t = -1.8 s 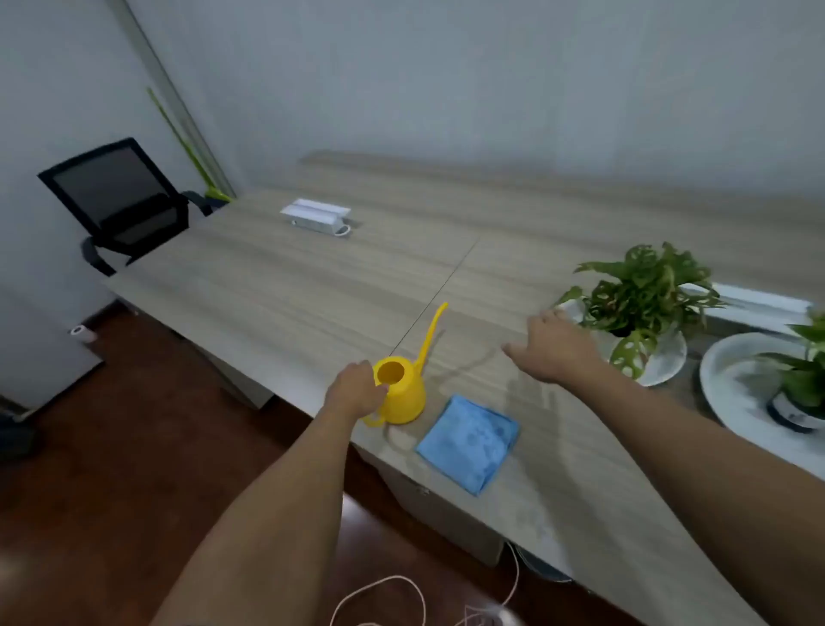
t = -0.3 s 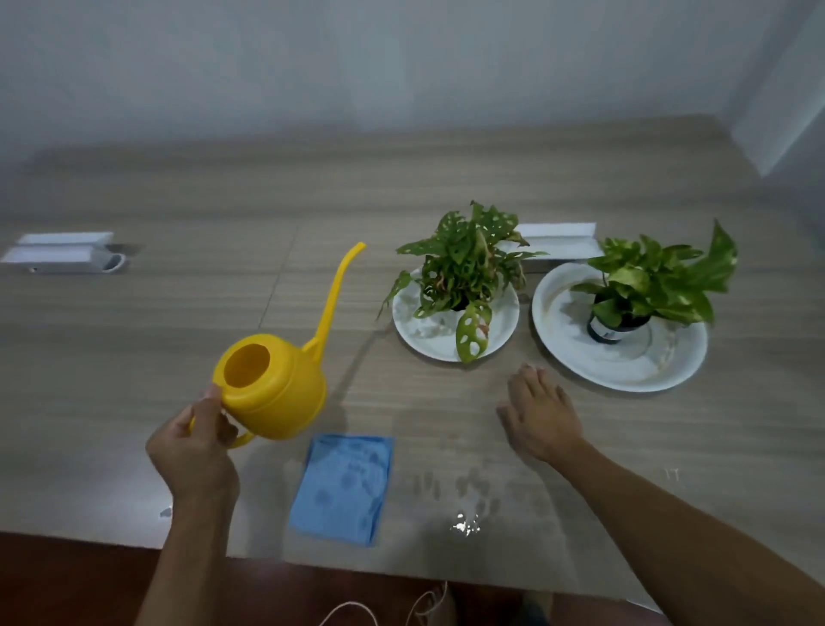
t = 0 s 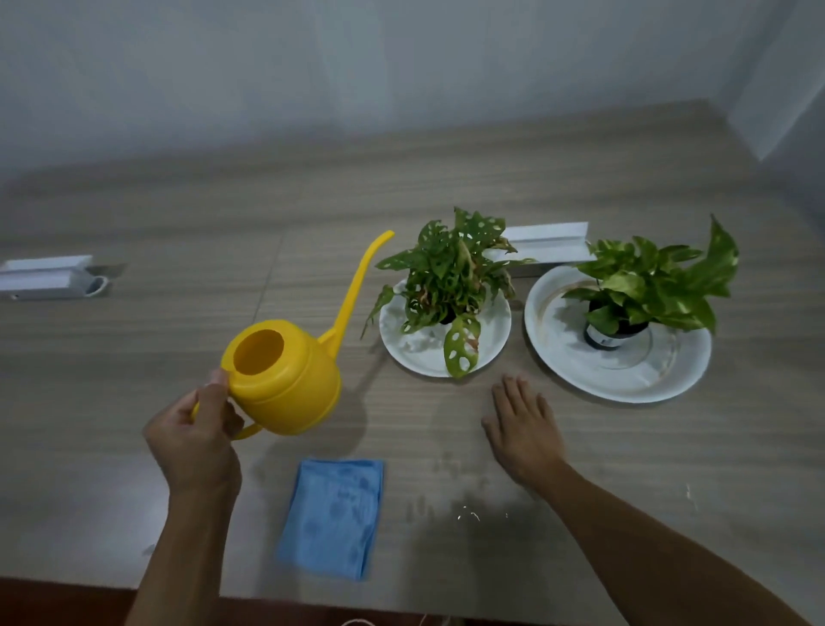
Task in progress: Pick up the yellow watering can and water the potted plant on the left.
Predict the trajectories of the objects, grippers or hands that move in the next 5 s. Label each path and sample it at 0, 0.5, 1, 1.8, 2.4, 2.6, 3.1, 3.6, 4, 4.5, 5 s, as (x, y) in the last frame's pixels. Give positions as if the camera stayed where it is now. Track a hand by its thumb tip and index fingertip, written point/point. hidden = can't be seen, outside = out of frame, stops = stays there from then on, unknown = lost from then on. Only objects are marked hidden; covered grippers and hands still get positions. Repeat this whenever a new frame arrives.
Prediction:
yellow watering can: (284, 378) (315, 336) (301, 324) (287, 314) (278, 333) (279, 330) (263, 339) (282, 337) (267, 340) (279, 338) (268, 341)
left hand: (222, 374)/(233, 418) (254, 318)/(267, 358) (253, 289)/(258, 328) (234, 270)/(229, 314) (218, 290)/(218, 330) (219, 285)/(218, 326) (202, 294)/(203, 335) (225, 294)/(223, 340) (206, 294)/(205, 328) (218, 291)/(218, 333) (205, 292)/(210, 324)

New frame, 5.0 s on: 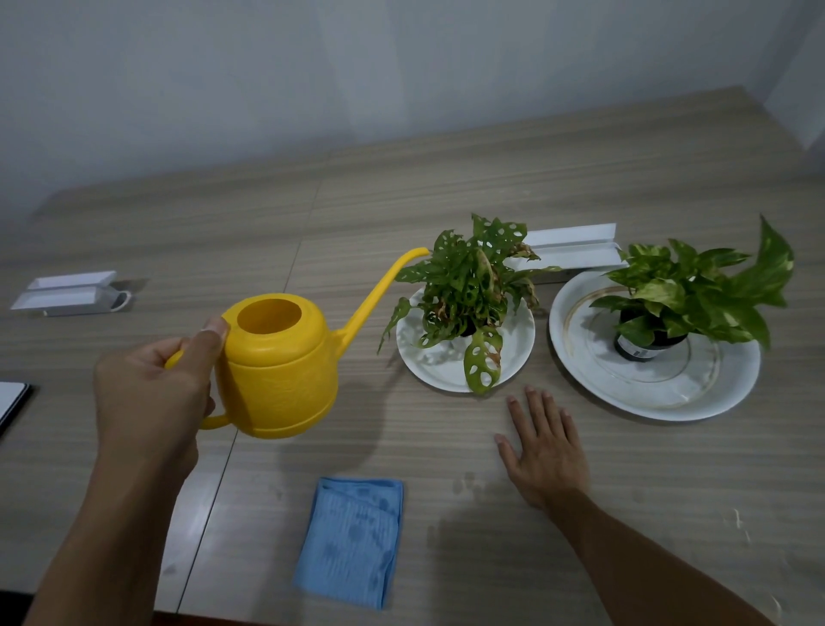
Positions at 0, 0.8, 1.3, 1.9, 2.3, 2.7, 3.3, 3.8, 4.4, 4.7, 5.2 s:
yellow watering can: (277, 367) (285, 356) (280, 354) (273, 355) (274, 355) (272, 355) (273, 356) (286, 355) (303, 396) (321, 396) (473, 388)
left hand: (210, 317)/(216, 351) (216, 297)/(230, 330) (215, 294)/(218, 324) (201, 296)/(210, 330) (206, 289)/(202, 318) (204, 286)/(203, 320) (211, 286)/(211, 332) (223, 290)/(239, 326) (233, 366)/(230, 421) (253, 386)/(243, 448) (396, 363)/(399, 423)
right hand: (502, 432)/(518, 397) (504, 433)/(518, 396) (503, 433)/(517, 395) (503, 432)/(518, 396) (502, 433)/(518, 396) (502, 433)/(517, 395) (502, 434)/(517, 399) (502, 435)/(518, 397) (508, 432)/(520, 395) (579, 446)/(585, 456) (783, 474)/(787, 444)

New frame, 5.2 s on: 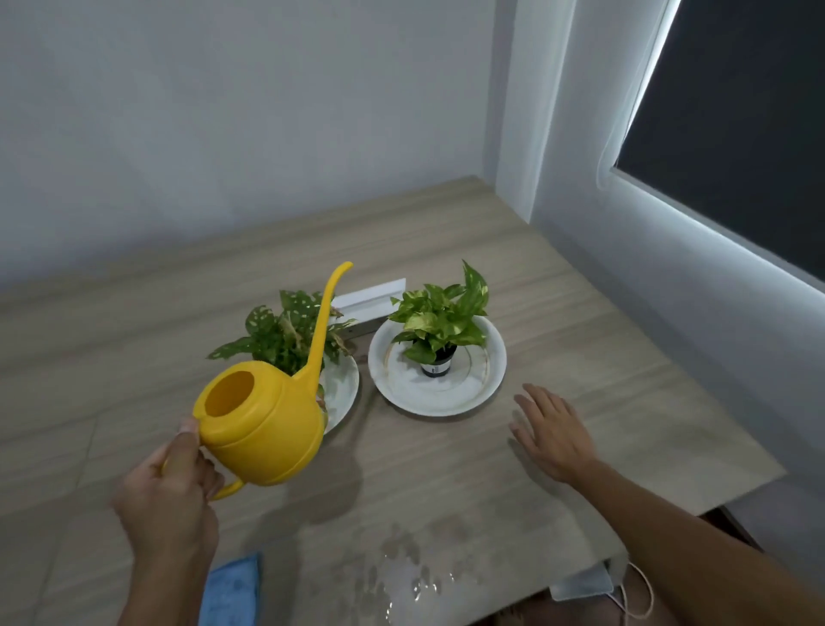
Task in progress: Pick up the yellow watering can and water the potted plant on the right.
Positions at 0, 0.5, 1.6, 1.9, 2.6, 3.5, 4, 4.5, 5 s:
yellow watering can: (260, 423) (366, 395) (371, 388) (372, 384) (374, 382) (392, 370) (386, 378) (391, 369) (386, 376)
left hand: (188, 422)/(191, 469) (313, 390)/(330, 434) (334, 351)/(328, 395) (335, 344)/(331, 387) (336, 337)/(326, 392) (365, 317)/(347, 368) (354, 324)/(337, 364) (350, 319)/(364, 356) (349, 324)/(342, 366)
right hand: (514, 424)/(520, 404) (529, 392)/(524, 370) (517, 399)/(517, 374) stops

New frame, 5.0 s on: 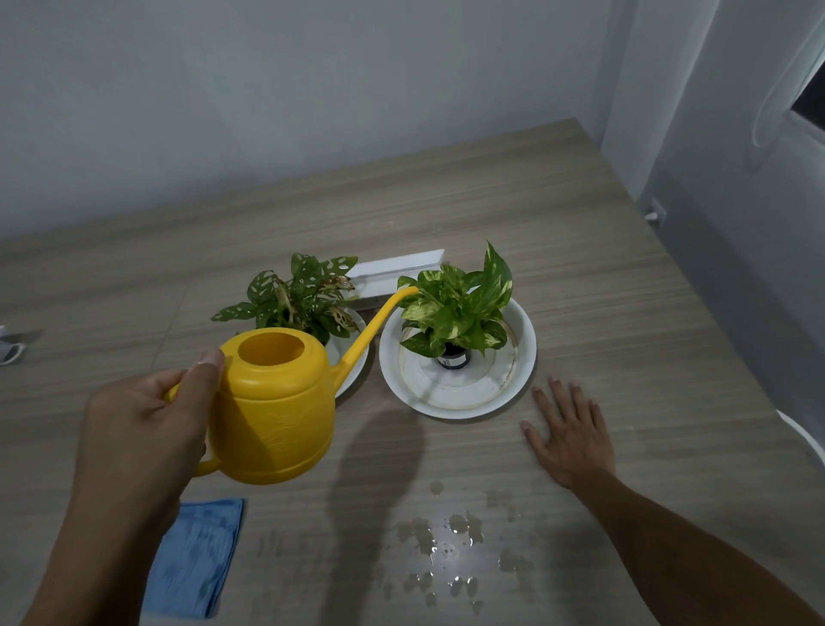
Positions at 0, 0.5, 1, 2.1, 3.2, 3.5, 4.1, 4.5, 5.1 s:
yellow watering can: (271, 407) (271, 405) (272, 395) (279, 383) (274, 386) (275, 385) (276, 378) (275, 379) (252, 424)
left hand: (207, 348)/(229, 384) (217, 342)/(236, 375) (222, 329)/(230, 373) (231, 314)/(233, 373) (226, 316)/(241, 359) (225, 316)/(236, 354) (240, 296)/(237, 341) (230, 306)/(234, 353) (170, 421)/(165, 468)
right hand: (528, 423)/(540, 389) (528, 422)/(541, 388) (528, 423)/(541, 389) (529, 422)/(540, 385) (527, 422)/(541, 385) (527, 423)/(541, 388) (529, 422)/(541, 387) (529, 422)/(541, 385) (480, 455)/(487, 434)

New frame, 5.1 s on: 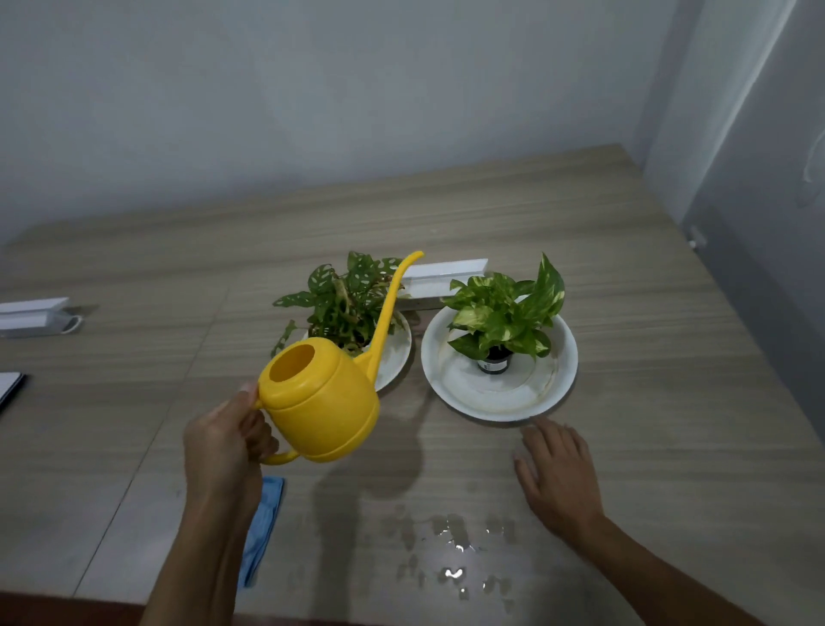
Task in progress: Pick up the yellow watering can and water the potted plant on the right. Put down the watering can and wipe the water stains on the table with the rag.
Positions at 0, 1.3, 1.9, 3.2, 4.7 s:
yellow watering can: (320, 400) (137, 513) stops
blue folded rag: (262, 527) (262, 527) (262, 527) (315, 518) (266, 518)
left hand: (253, 388)/(256, 427) (80, 539)/(86, 564) (151, 554)/(154, 526) (337, 507)/(336, 469) (292, 506)/(279, 475)
right hand: (521, 456)/(527, 438) (295, 468)/(315, 437) (336, 447)/(345, 421) (370, 443)/(380, 413) (387, 450)/(393, 419)

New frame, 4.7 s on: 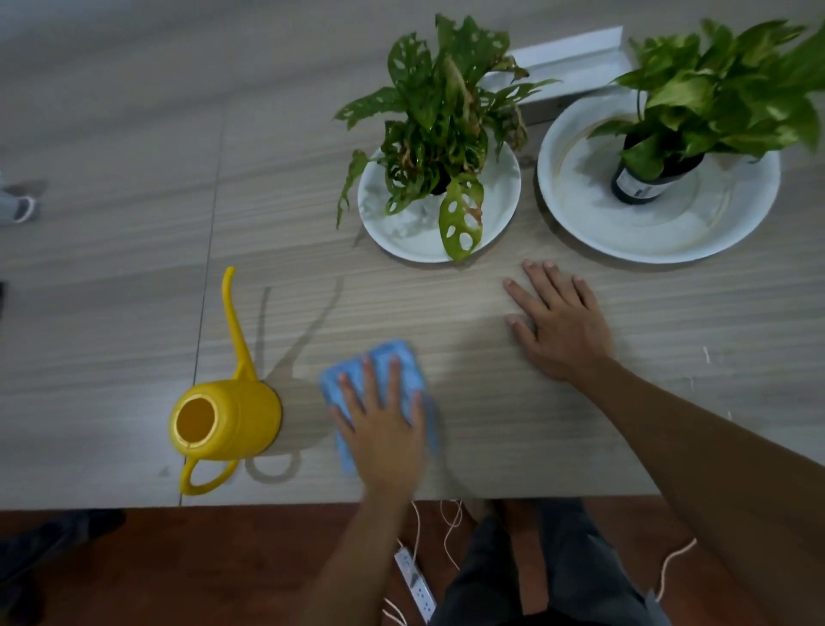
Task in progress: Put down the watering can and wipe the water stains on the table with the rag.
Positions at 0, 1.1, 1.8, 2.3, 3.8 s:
blue folded rag: (376, 405) (467, 381) (455, 414) (505, 437) (578, 361)
left hand: (412, 391)/(385, 358) (503, 374)/(483, 337) (486, 396)/(453, 366) (540, 422)/(507, 385) (613, 354)/(598, 315)
right hand: (515, 315)/(513, 278) (524, 317)/(519, 282) (602, 325)/(595, 288) (603, 323)/(595, 286) (688, 318)/(685, 278)

